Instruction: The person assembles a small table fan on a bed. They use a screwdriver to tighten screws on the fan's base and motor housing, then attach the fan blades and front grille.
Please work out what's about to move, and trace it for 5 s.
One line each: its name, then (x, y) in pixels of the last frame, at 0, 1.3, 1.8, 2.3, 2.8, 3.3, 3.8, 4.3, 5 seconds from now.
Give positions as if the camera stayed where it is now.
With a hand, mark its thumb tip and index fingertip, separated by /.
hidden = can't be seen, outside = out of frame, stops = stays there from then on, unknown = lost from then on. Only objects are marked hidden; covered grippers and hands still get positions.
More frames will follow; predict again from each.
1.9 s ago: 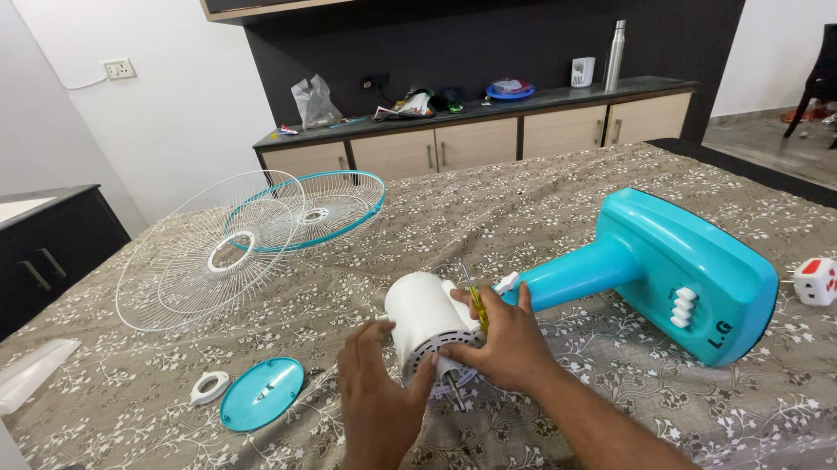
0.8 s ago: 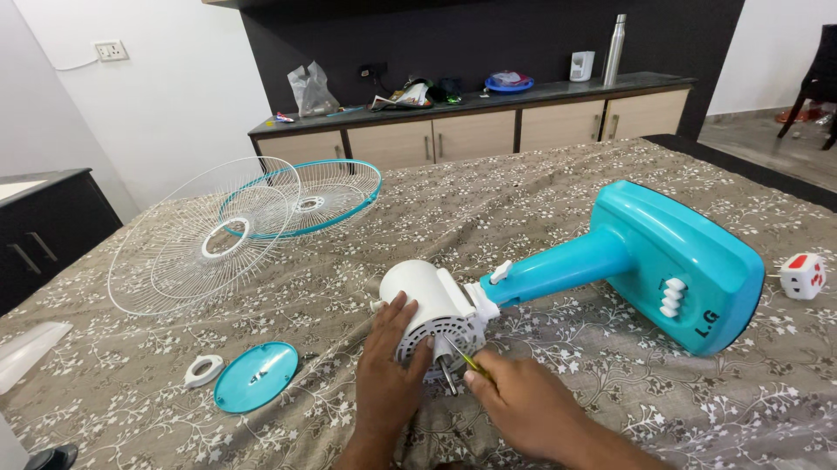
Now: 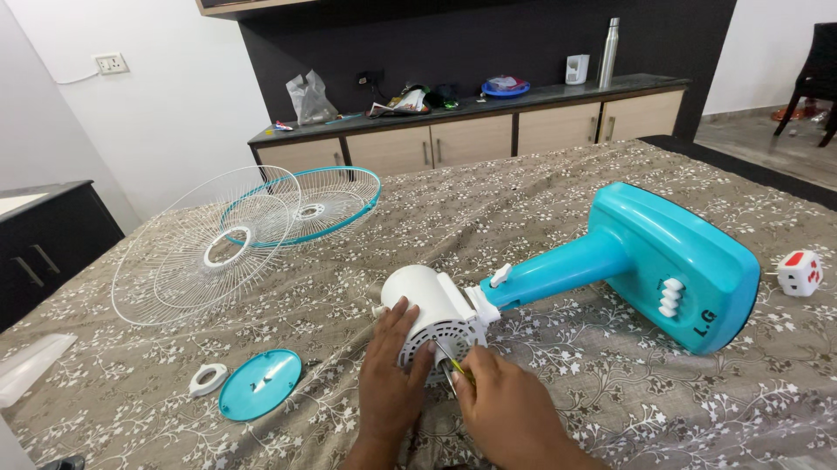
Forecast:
turquoise table fan body with white motor housing: (575, 264) (575, 262) (575, 263) (563, 260) (548, 252) (539, 239) (532, 229) (536, 234) (540, 240)
yellow screwdriver: (459, 368) (463, 370) (464, 372) (449, 323) (457, 322) (466, 296) hidden hidden hidden
left hand: (432, 345)/(413, 310) (428, 346)/(412, 310) (433, 348)/(413, 309) (428, 302)/(413, 280) (417, 273)/(412, 264) (413, 264)/(408, 256) (413, 275)/(409, 257) (415, 286)/(411, 268) (414, 296)/(409, 269)
right hand: (458, 379)/(470, 367) (467, 366)/(457, 382) (444, 377)/(460, 404) (448, 321)/(449, 353) (443, 286)/(427, 317) (438, 323)/(442, 286) (428, 299)/(431, 279) (424, 303)/(429, 292) (433, 324)/(427, 311)

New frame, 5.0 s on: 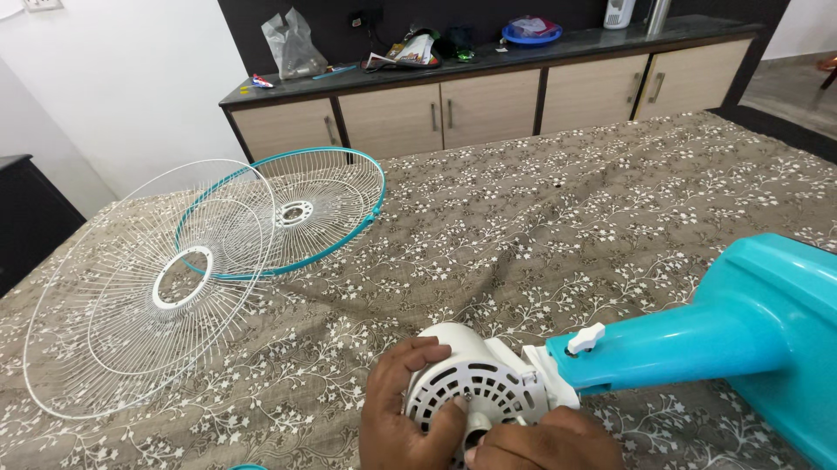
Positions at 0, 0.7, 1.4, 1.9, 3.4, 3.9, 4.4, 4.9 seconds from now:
turquoise table fan body with white motor housing: (670, 345) (672, 340) (671, 344) (677, 353) (678, 346) (690, 346) (677, 333) (670, 333)
yellow screwdriver: hidden (514, 433) (472, 384) (437, 384) (593, 359) (618, 453) (574, 412) (561, 424)
left hand: (453, 407)/(443, 357) (472, 415)/(468, 384) (472, 421)/(465, 413) (462, 426)/(442, 424) (468, 422)/(471, 408) (484, 412)/(475, 409) (493, 402)/(483, 386) (494, 391)/(478, 377)
right hand: (487, 469)/(481, 458) (479, 424)/(471, 405) (479, 389)/(459, 368) (466, 399)/(458, 376) (560, 389)/(572, 385) (590, 466)/(581, 454) (538, 404)/(537, 403) (506, 417)/(518, 406)

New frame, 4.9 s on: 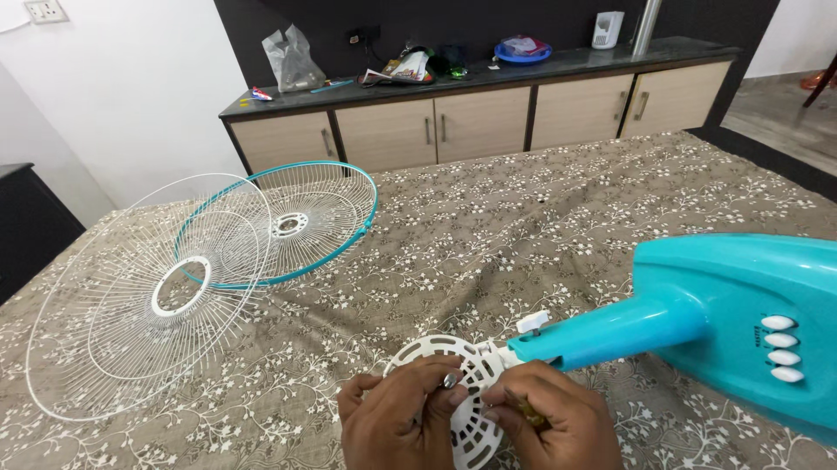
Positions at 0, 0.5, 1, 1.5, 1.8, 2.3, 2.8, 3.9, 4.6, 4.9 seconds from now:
yellow screwdriver: (528, 413) (526, 383) (529, 389) (530, 385) (529, 393) (524, 404) (520, 402) (511, 380) (514, 391) (511, 384)
left hand: (466, 380)/(452, 368) (468, 384)/(457, 370) (482, 375)/(466, 361) (488, 385)/(469, 373) (487, 385)/(468, 376) (486, 381)/(467, 375) (487, 380)/(471, 373) (489, 388)/(469, 375) (495, 395)/(474, 383) (497, 393)/(473, 382)
right hand: (480, 406)/(491, 397) (485, 382)/(492, 368) (489, 379)/(496, 366) (490, 383)/(499, 365) (483, 390)/(486, 384) (482, 406)/(478, 388) (479, 403)/(482, 380) (476, 405)/(503, 392) (484, 407)/(493, 391) (480, 407)/(494, 390)

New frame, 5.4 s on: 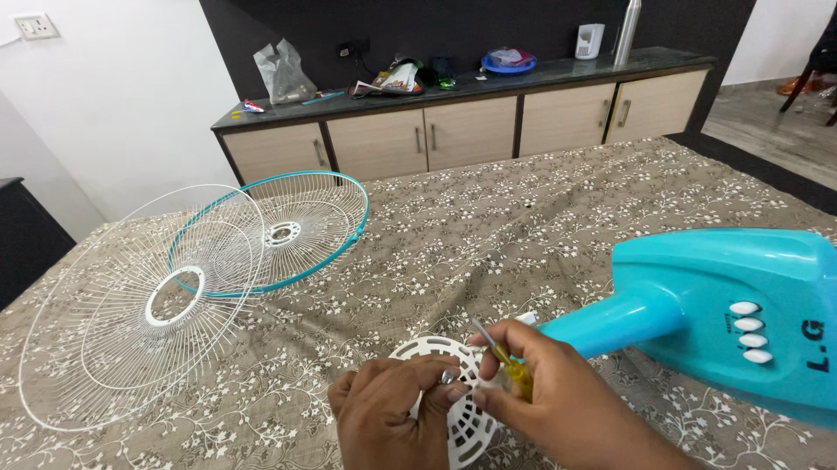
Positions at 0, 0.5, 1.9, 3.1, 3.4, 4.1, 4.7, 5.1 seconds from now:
turquoise table fan body with white motor housing: (605, 324) (610, 324) (618, 336) (627, 351) (626, 345) (628, 350) (644, 369) (649, 371)
yellow screwdriver: (510, 367) (529, 313) (486, 330) (478, 339) (485, 329) (474, 358) (481, 343) (486, 355)
right hand: (472, 395)/(473, 348) (542, 339)/(533, 313) (474, 344)/(491, 274) (466, 336)/(474, 295) (469, 325)/(487, 282) (476, 356)/(482, 323) (483, 337)/(478, 297) (488, 335)/(485, 305)

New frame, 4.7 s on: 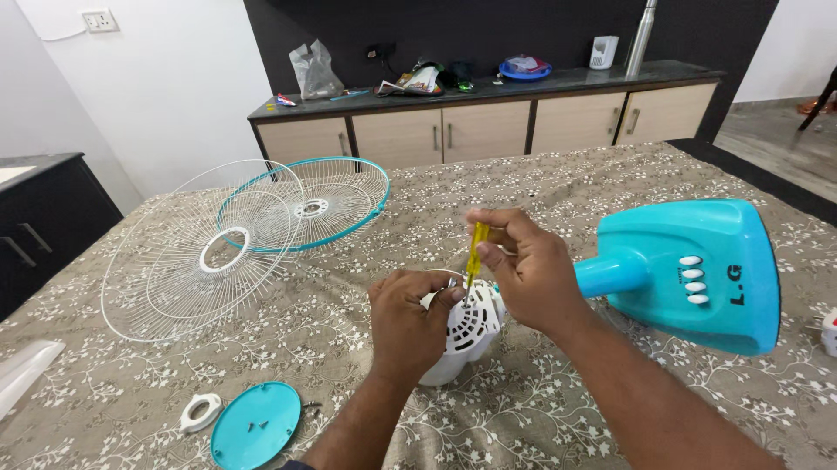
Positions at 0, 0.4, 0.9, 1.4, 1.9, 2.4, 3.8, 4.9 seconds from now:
turquoise table fan body with white motor housing: (591, 277) (594, 278) (599, 275) (602, 275) (595, 275) (593, 271) (568, 276) (562, 270)
yellow screwdriver: (475, 253) (478, 261) (486, 258) (493, 262) (492, 257) (492, 258) (471, 296) (480, 305)
left hand: (461, 289)/(457, 285) (462, 289)/(456, 284) (467, 290)/(461, 283) (467, 292)/(463, 286) (472, 294)/(466, 286) (474, 294)/(466, 288) (309, 381)/(311, 363) (386, 334)/(384, 322)
right hand: (476, 249)/(474, 220) (480, 246)/(479, 226) (481, 249)/(497, 223) (488, 256)/(509, 232) (477, 251)/(492, 217) (481, 253)/(508, 225) (436, 298)/(452, 297) (441, 297)/(453, 296)

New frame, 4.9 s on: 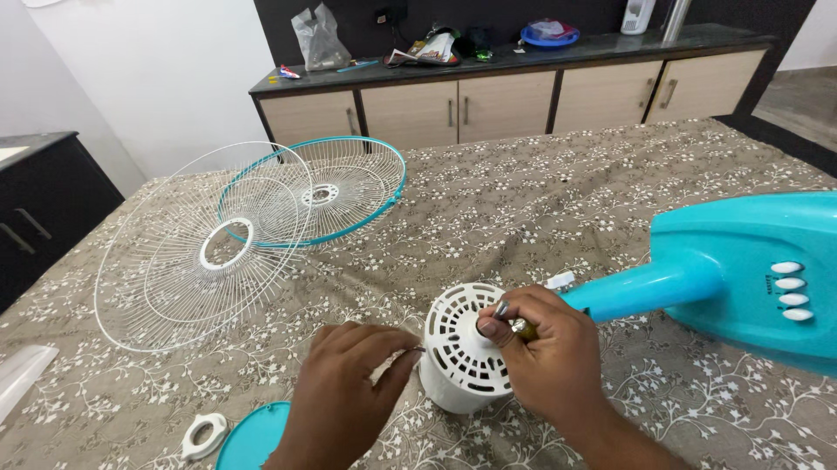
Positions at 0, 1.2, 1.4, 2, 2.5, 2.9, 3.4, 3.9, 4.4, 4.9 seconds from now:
yellow screwdriver: (524, 329) (541, 365) (541, 368) (537, 362) (530, 359) (530, 360) (528, 358) (528, 354) stops
small dark screw: (418, 349) (450, 344) (449, 339) (457, 341) hidden hidden hidden hidden hidden hidden
left hand: (413, 362)/(410, 347) (439, 348)/(442, 332) (444, 340)/(444, 328) (453, 344)/(449, 334) (439, 369)/(444, 360) (436, 375)/(434, 370) (435, 367)/(433, 366) (448, 359)/(452, 355) (440, 369)/(440, 363) (448, 350)/(447, 345)
right hand: (479, 320)/(490, 315) (499, 361)/(490, 348) (498, 361)/(491, 346) (494, 355)/(492, 344) (484, 353)/(491, 339) (484, 342)/(493, 334) (482, 343)/(490, 335) stops

